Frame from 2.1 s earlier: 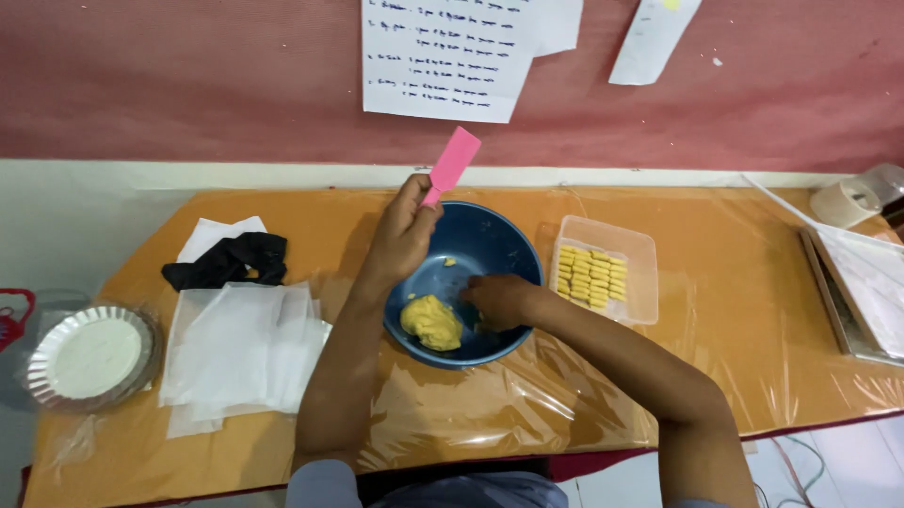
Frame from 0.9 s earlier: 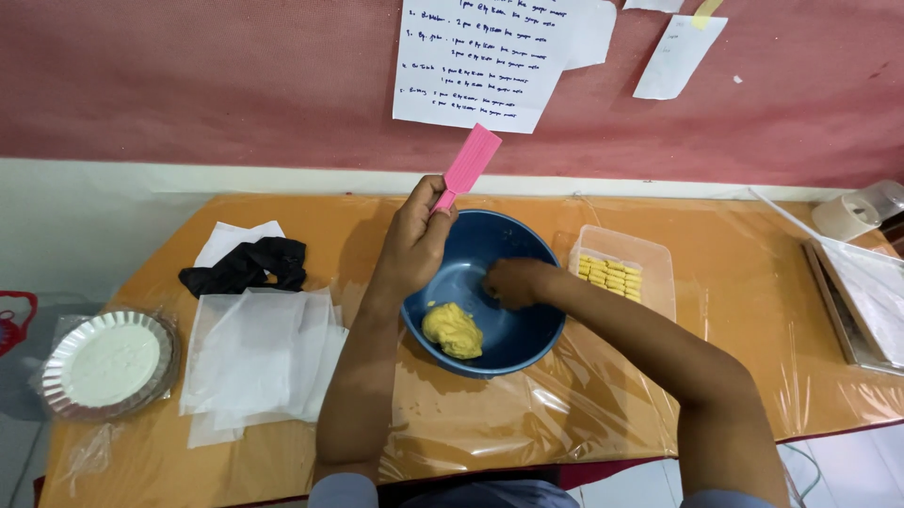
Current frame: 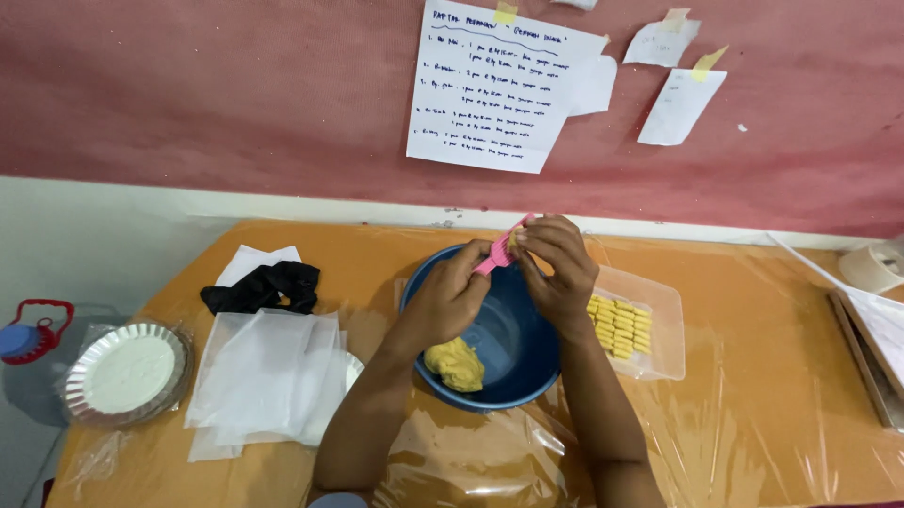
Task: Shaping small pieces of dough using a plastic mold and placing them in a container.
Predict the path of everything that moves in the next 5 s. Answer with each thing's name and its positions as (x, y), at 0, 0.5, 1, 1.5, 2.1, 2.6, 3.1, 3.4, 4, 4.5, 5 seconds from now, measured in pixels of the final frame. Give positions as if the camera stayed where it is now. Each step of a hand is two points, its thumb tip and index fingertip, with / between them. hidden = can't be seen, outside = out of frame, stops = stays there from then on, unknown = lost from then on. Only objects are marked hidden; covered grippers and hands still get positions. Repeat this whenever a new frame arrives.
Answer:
pink plastic ridged paddle mold: (506, 247) (524, 246) (534, 265) (531, 261) (525, 266) (515, 264) (519, 267) (518, 268) (521, 259) (514, 266) (517, 268)
small piece of yellow dough: (516, 243) (530, 242) (540, 263) (535, 258) (531, 266) (522, 263) (522, 267) (523, 267) (522, 264) (511, 267) (513, 269)
left hand: (484, 281)/(504, 265) (493, 277)/(518, 263) (498, 290)/(526, 280) (497, 283)/(518, 275) (525, 265)/(525, 262) (508, 263)/(512, 259) (516, 279)/(528, 255) (514, 279)/(525, 263) (523, 271)/(532, 258) (523, 279)/(514, 280) (520, 273)/(515, 284)
right hand: (508, 244)/(514, 237) (527, 250)/(528, 243) (531, 268)/(530, 286) (539, 255)/(527, 277) (540, 247)/(523, 273) (558, 265)/(518, 258) (526, 277)/(520, 252) (525, 280)/(518, 252) (535, 252)/(513, 247) (525, 258)/(513, 251) (531, 259)/(514, 257)

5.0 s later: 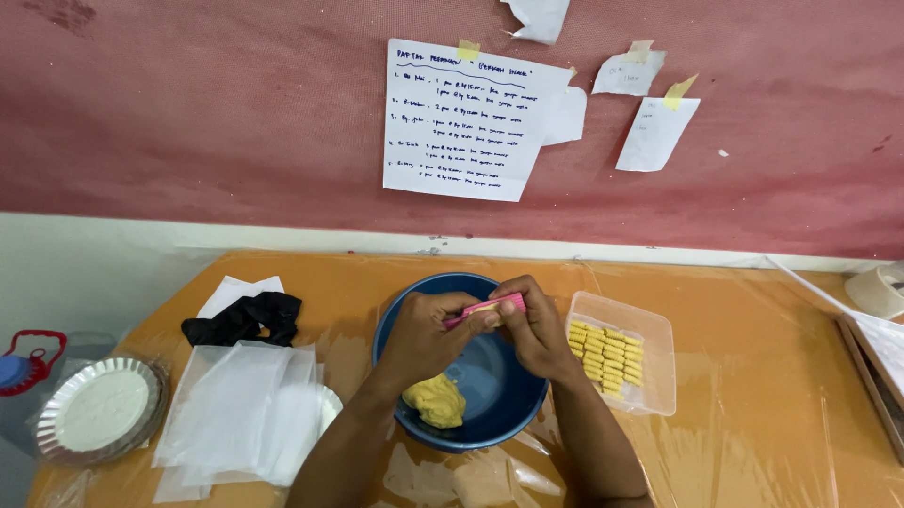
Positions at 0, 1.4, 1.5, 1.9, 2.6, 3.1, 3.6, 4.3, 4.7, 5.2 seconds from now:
pink plastic ridged paddle mold: (490, 308) (494, 303) (497, 303) (509, 298) (505, 309) (504, 305) (493, 306) (499, 305) (498, 302) (508, 303)
small piece of yellow dough: (486, 309) (494, 304) (500, 301) (509, 298) (504, 310) (503, 308) (487, 308) (501, 305) (498, 302) (508, 304)
left hand: (491, 314)/(487, 324) (478, 307)/(482, 270) (496, 336)/(498, 270) (499, 324)/(508, 293) (481, 302)/(479, 348) (482, 298)/(470, 344) (499, 317)/(468, 339) (502, 333)/(500, 316) (497, 318)/(484, 330) (494, 310)/(486, 336)
right hand: (505, 298)/(489, 295) (515, 286)/(498, 283) (524, 283)/(504, 280) (527, 278)/(508, 275) (523, 290)/(503, 288) (520, 288)/(502, 287) (506, 294)/(491, 292) (522, 280)/(504, 280) stops

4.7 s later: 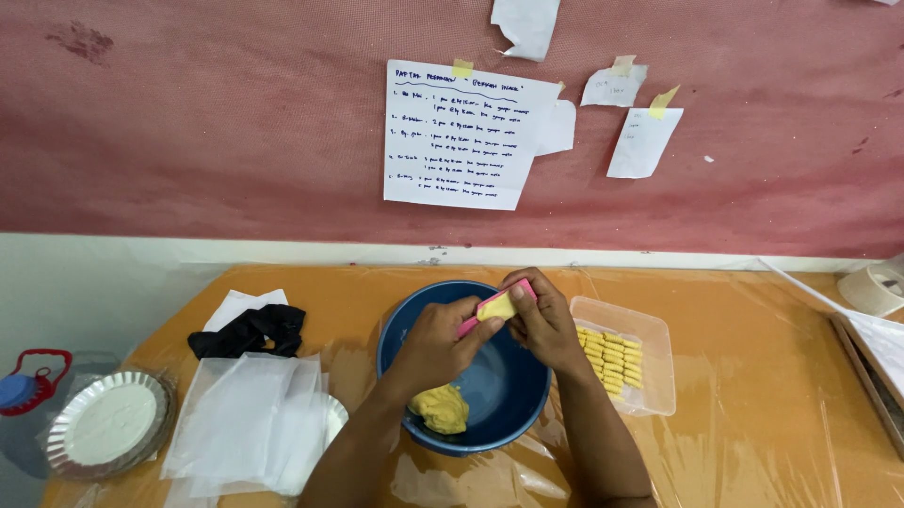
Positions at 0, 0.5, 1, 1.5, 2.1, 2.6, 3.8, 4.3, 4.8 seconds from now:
pink plastic ridged paddle mold: (497, 306) (507, 306) (502, 308) (508, 289) (471, 267) (450, 275) (443, 285) stops
small piece of yellow dough: (497, 306) (507, 308) (503, 309) (511, 285) (471, 259) (447, 271) (439, 284) (446, 285) (439, 290)
left hand: (497, 321)/(484, 333) (494, 313)/(487, 339) (478, 330)/(488, 323) (487, 323)/(485, 301) (482, 296)/(481, 284) (478, 298)/(459, 258) (473, 292)/(464, 279) (478, 297)/(460, 269) (467, 292)/(457, 281)
right hand: (519, 284)/(500, 285) (525, 284)/(506, 285) (526, 284)/(507, 281) (503, 299)/(492, 310) (506, 291)/(506, 292) (489, 306)/(479, 314) (481, 311)/(464, 320) stops

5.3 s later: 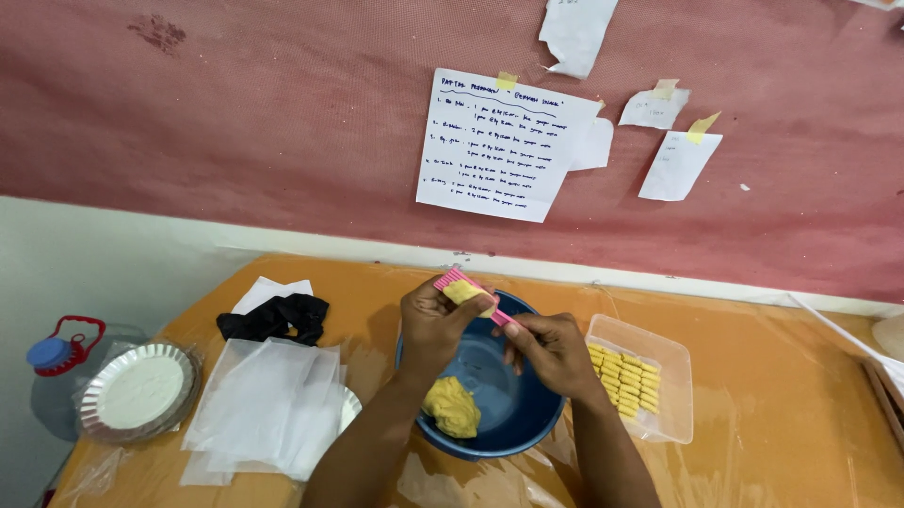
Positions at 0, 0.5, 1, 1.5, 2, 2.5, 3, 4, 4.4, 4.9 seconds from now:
pink plastic ridged paddle mold: (470, 295) (468, 302) (478, 287) (504, 313) (509, 316) (513, 311) (510, 317) (521, 312) (528, 318) (530, 322)
small piece of yellow dough: (466, 294) (467, 301) (479, 284) (505, 313) (510, 316) (517, 311) (516, 315) (524, 312) (532, 317) (533, 322)
left hand: (496, 301)/(483, 290) (486, 295)/(482, 295) (482, 301)/(487, 302) (497, 344)/(499, 294) (507, 332)/(512, 300) (512, 338)/(515, 294) (502, 328)/(510, 299) (516, 327)/(522, 300) (522, 326)/(523, 325) (522, 329)/(524, 324)
right hand: (509, 325)/(491, 332) (504, 336)/(484, 342) (487, 349)/(498, 353) (521, 307)/(512, 291) (531, 313)/(523, 297) (540, 309)/(532, 293) (521, 328)/(523, 299) (533, 309)/(530, 290) (530, 324)/(539, 308) (538, 312)/(537, 330)

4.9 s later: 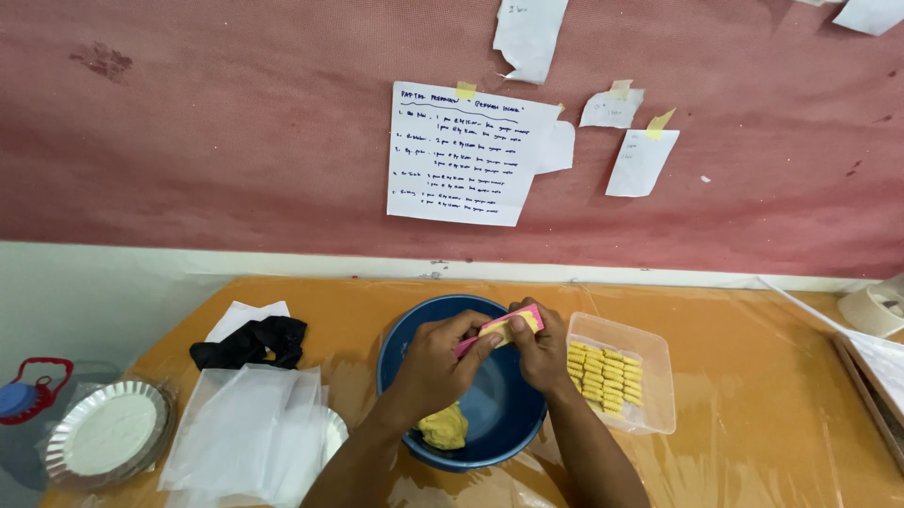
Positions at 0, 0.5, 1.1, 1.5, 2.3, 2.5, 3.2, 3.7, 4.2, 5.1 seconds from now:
pink plastic ridged paddle mold: (506, 327) (495, 325) (499, 326) (495, 325) (489, 324) (491, 324) (492, 329) (489, 325) (431, 297) (455, 322)
small piece of yellow dough: (508, 327) (498, 326) (502, 328) (499, 326) (492, 326) (493, 327) (495, 330) (493, 325) (438, 295) (458, 322)
left hand: (496, 336)/(499, 331) (492, 336)/(493, 337) (491, 329)/(479, 352) (487, 332)/(475, 352) (482, 328)/(462, 352) (482, 328)/(463, 351) (484, 330)/(469, 355) (478, 318)/(465, 348) (428, 299)/(421, 310) (442, 320)/(436, 346)
right hand: (513, 317)/(514, 334) (505, 317)/(511, 327) (504, 317)/(500, 333) (498, 321)/(512, 333) (502, 313)/(512, 326) (503, 312)/(510, 329) (517, 308)/(524, 338) (529, 284)/(525, 323) (482, 325)/(497, 329) (476, 326)/(474, 304)

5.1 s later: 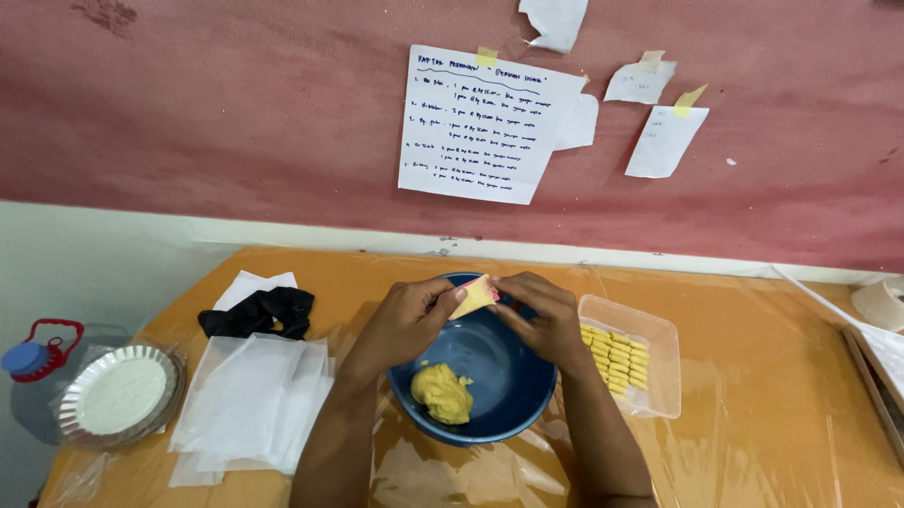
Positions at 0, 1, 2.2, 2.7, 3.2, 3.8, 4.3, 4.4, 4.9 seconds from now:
pink plastic ridged paddle mold: (469, 296) (476, 305) (480, 318) (487, 312) (487, 308) (489, 280) (473, 252) (479, 252) (472, 264)
small piece of yellow dough: (472, 296) (478, 306) (482, 319) (490, 317) (490, 311) (492, 277) (472, 244) (477, 246) (469, 257)
left hand: (456, 294)/(448, 320) (466, 298)/(455, 328) (467, 309)/(455, 337) (478, 305)/(467, 337) (480, 303)/(470, 333) (487, 276)/(497, 293) (471, 265)/(492, 265) (479, 269)/(495, 277) (484, 288)/(489, 281)
right hand: (490, 302)/(489, 279) (497, 307)/(490, 280) (486, 329)/(494, 294) (507, 291)/(510, 332) (506, 292)/(501, 314) (490, 304)/(495, 290) (477, 297)/(470, 293) (486, 296)/(477, 304) (493, 306)/(479, 314)

